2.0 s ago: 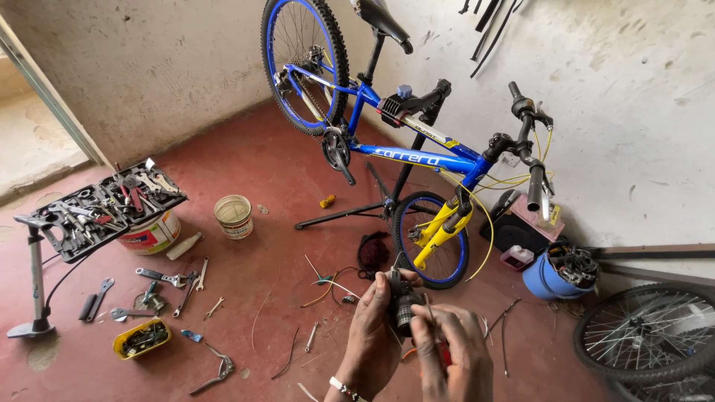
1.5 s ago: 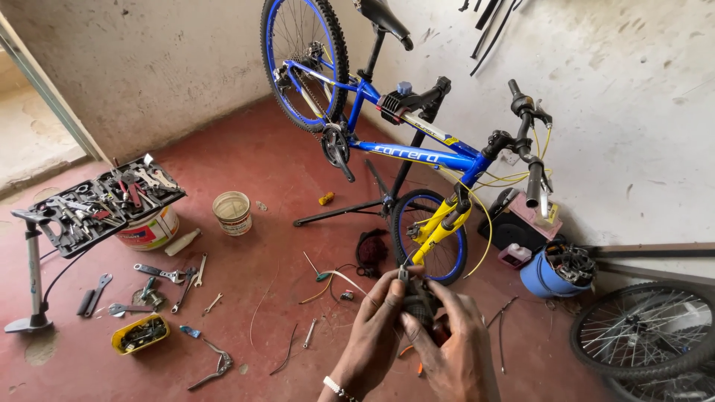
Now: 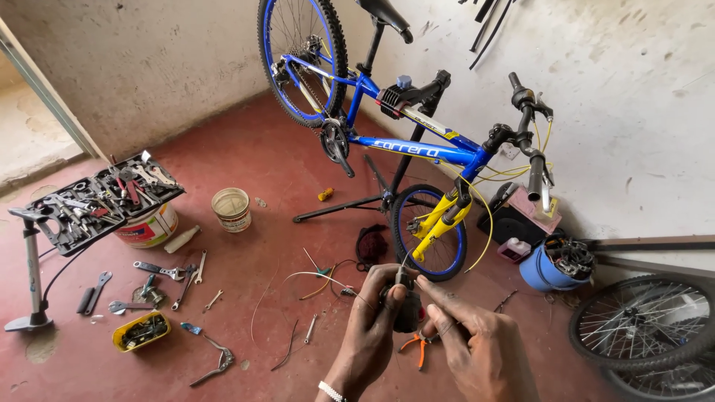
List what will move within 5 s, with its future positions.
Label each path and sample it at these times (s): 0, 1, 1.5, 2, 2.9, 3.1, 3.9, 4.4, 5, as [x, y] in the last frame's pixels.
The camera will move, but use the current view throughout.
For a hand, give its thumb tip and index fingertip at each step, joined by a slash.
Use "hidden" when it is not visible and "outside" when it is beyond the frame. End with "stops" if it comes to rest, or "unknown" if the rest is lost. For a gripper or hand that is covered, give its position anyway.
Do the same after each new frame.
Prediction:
black twist-grip gear shifter: [407, 307] [403, 297] [410, 308] [420, 324] [454, 322] [451, 324] [443, 327] [436, 312] [437, 311]
red-handled screwdriver: [440, 320] [430, 315] [435, 332] [449, 339] [474, 351] [474, 340] [480, 318] [468, 345] [469, 333]
black plastic shifter cover: [400, 287] [400, 285] [399, 285] [410, 295] [386, 307] [386, 307] [387, 346] [384, 343] [381, 337]
thin steel gear cable: [324, 277] [354, 334] [333, 297] [326, 301] [325, 310] [324, 309] [335, 298] [329, 300] [323, 301]
left hand: [403, 287]/[414, 274] [415, 304]/[422, 284] [403, 289]/[417, 268] [416, 301]/[432, 297] [365, 288]/[394, 267] [363, 283]/[392, 266] [392, 296]/[411, 303] [389, 296]/[404, 291] [380, 293]/[383, 294]
right hand: [438, 319]/[424, 281] [426, 321]/[415, 307] [394, 348]/[413, 276] [402, 341]/[419, 292] [464, 335]/[442, 296] [463, 339]/[440, 300] [474, 332]/[444, 298] [466, 304]/[434, 298] [468, 293]/[438, 292]

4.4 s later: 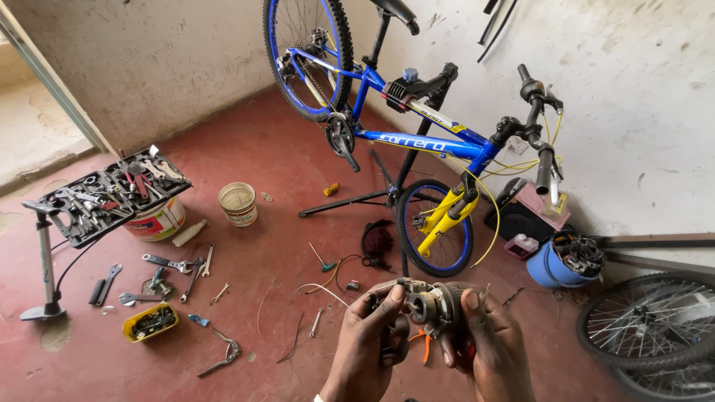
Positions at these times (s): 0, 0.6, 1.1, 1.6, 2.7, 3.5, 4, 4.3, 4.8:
black twist-grip gear shifter: [440, 307] [441, 306] [442, 304] [445, 321] [479, 338] [463, 324] [468, 332] [474, 340] [474, 322]
red-handled screwdriver: [473, 341] [474, 328] [477, 276] hidden [544, 304] [540, 315] [550, 327] [536, 302] [548, 299]
black plastic shifter cover: [388, 337] [384, 331] [387, 335] [400, 354] hidden [409, 371] [393, 373] [397, 364] [402, 352]
thin steel gear cable: [333, 294] [326, 295] [316, 310] [328, 337] [328, 351] hidden hidden [319, 365] [332, 334]
left hand: [393, 291]/[408, 286] [384, 288]/[387, 289] [457, 352]/[425, 272] [468, 360]/[450, 296] [467, 355]/[451, 323] [471, 348]/[446, 326] [462, 363]/[452, 312] [481, 369]/[461, 315] [457, 340]/[452, 297]
right hand: [471, 299]/[439, 293] [474, 288]/[442, 287] [469, 281]/[448, 297] [463, 283]/[458, 304] [514, 295]/[470, 315] [493, 283]/[471, 314] [510, 292]/[477, 321] [456, 342]/[483, 285] [505, 278]/[476, 305]

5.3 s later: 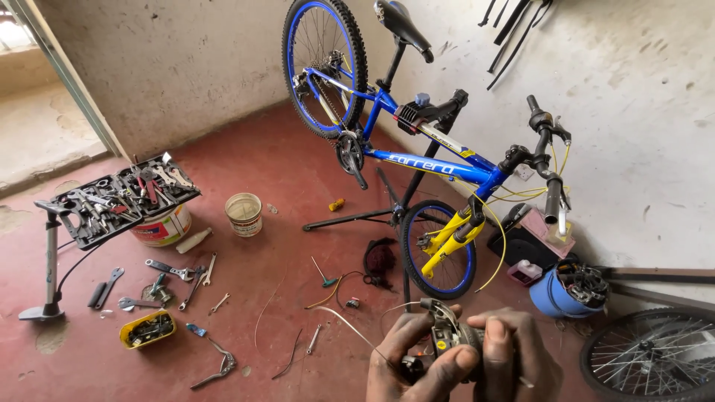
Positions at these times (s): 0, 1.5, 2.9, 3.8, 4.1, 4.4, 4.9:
black twist-grip gear shifter: [458, 344] [415, 357] [388, 335] [347, 326] [310, 321] [272, 328] [222, 341]
red-handled screwdriver: [525, 382] [475, 287] [458, 322] [545, 355] [583, 389] [577, 393] [570, 398]
thin steel gear cable: [349, 325] [344, 321] [318, 318] [393, 308] [365, 317] [343, 327] [296, 321]
left hand: [469, 356]/[459, 318] [400, 338]/[430, 335] [381, 325]/[394, 321] [342, 314]/[357, 313] [296, 306]/[315, 303] [261, 312]/[281, 319] [205, 335]/[222, 325]
right hand: [498, 329]/[472, 332] [435, 277]/[428, 280] [429, 329]/[429, 341] [506, 332]/[478, 340] [613, 345]/[589, 368] [687, 375]/[658, 397] outside/[678, 401]

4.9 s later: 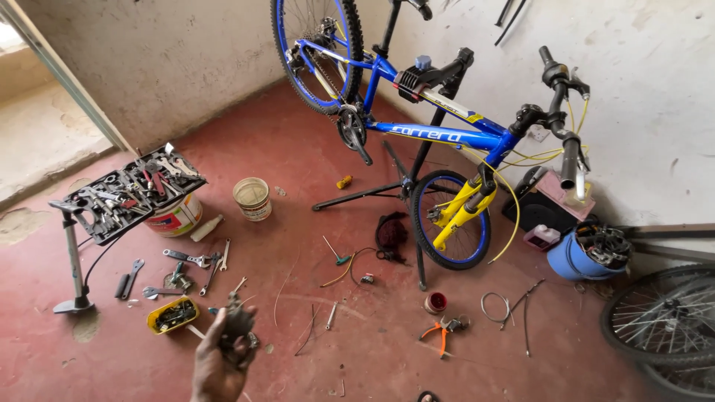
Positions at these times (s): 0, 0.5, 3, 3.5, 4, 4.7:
black twist-grip gear shifter: [236, 322] [346, 338] hidden hidden outside outside
red-handled screwdriver: [587, 362] [581, 365] hidden hidden outside outside
thin steel gear cable: [307, 298] [285, 300] hidden hidden outside outside
left hand: [218, 317]/[235, 307] [325, 338]/[350, 307] unknown
right hand: outside/[703, 358] [544, 349]/[520, 331] [419, 353]/[416, 347] outside outside outside

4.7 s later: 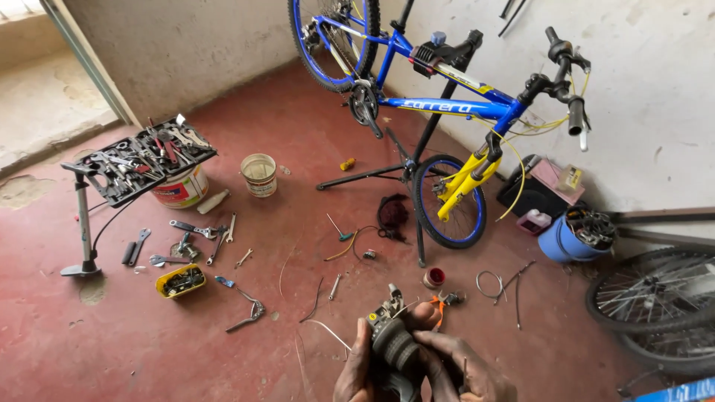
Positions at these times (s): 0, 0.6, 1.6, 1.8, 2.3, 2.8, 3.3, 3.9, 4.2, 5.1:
black twist-grip gear shifter: [394, 339] [412, 335] [449, 362] [440, 354] [433, 357] [436, 356] [424, 351] [426, 354] [440, 358] [455, 355]
red-handled screwdriver: [465, 374] [469, 380] [479, 310] [487, 303] [475, 309] hidden hidden hidden hidden [525, 359]
thin steel gear cable: [330, 332] [345, 328] [378, 294] [364, 295] [358, 301] [357, 302] [368, 293] [353, 298] [382, 305] [370, 306]
left hand: [362, 324]/[413, 321] [374, 328]/[418, 310] [434, 339]/[463, 351] [425, 336]/[442, 345] [423, 338]/[444, 339] [420, 337]/[435, 360] [407, 313]/[423, 321] [404, 309]/[416, 335] [414, 316]/[429, 347] [414, 328]/[439, 334]
right hand: [428, 360]/[426, 347] [421, 363]/[431, 336] [449, 306]/[441, 317] [453, 296]/[439, 302] [442, 309]/[435, 304] [443, 309]/[433, 319] [451, 319]/[430, 340] [447, 314]/[430, 343] [466, 323]/[443, 344] [502, 327]/[460, 341]

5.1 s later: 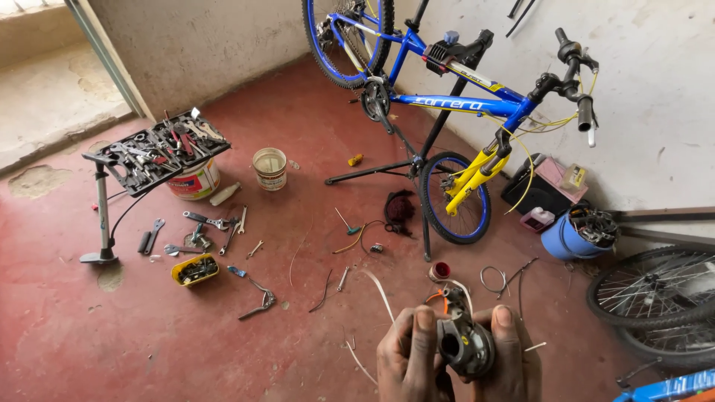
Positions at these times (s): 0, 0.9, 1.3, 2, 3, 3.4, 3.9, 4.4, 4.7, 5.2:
black twist-grip gear shifter: [465, 344] [456, 348] [451, 346] [454, 349] [394, 270] [390, 265] [399, 276] [396, 273] [401, 280] [405, 283]
red-handled screwdriver: [532, 348] [562, 315] [571, 351] hidden [426, 280] [418, 294] [426, 309] [405, 301] [409, 304] [406, 309]
thin steel gear cable: [382, 296] [391, 291] [413, 292] [414, 303] [338, 247] [343, 227] [351, 241] [356, 247] [359, 248] [362, 257]
left hand: [426, 316]/[450, 323] [478, 388]/[460, 321] [474, 378]/[463, 339] [478, 380]/[460, 339] [367, 239]/[405, 257] [370, 220]/[391, 264] [379, 234]/[402, 276] [374, 243]/[402, 271] [387, 252]/[404, 282] [387, 263]/[401, 263]
right hand: [510, 318]/[468, 331] [498, 336]/[498, 321] [504, 343]/[494, 330] [502, 337]/[486, 345] [415, 285]/[416, 285] [408, 299]/[406, 275] [424, 315]/[420, 294] [411, 316]/[407, 301] [417, 323]/[410, 310] [409, 324]/[397, 309]

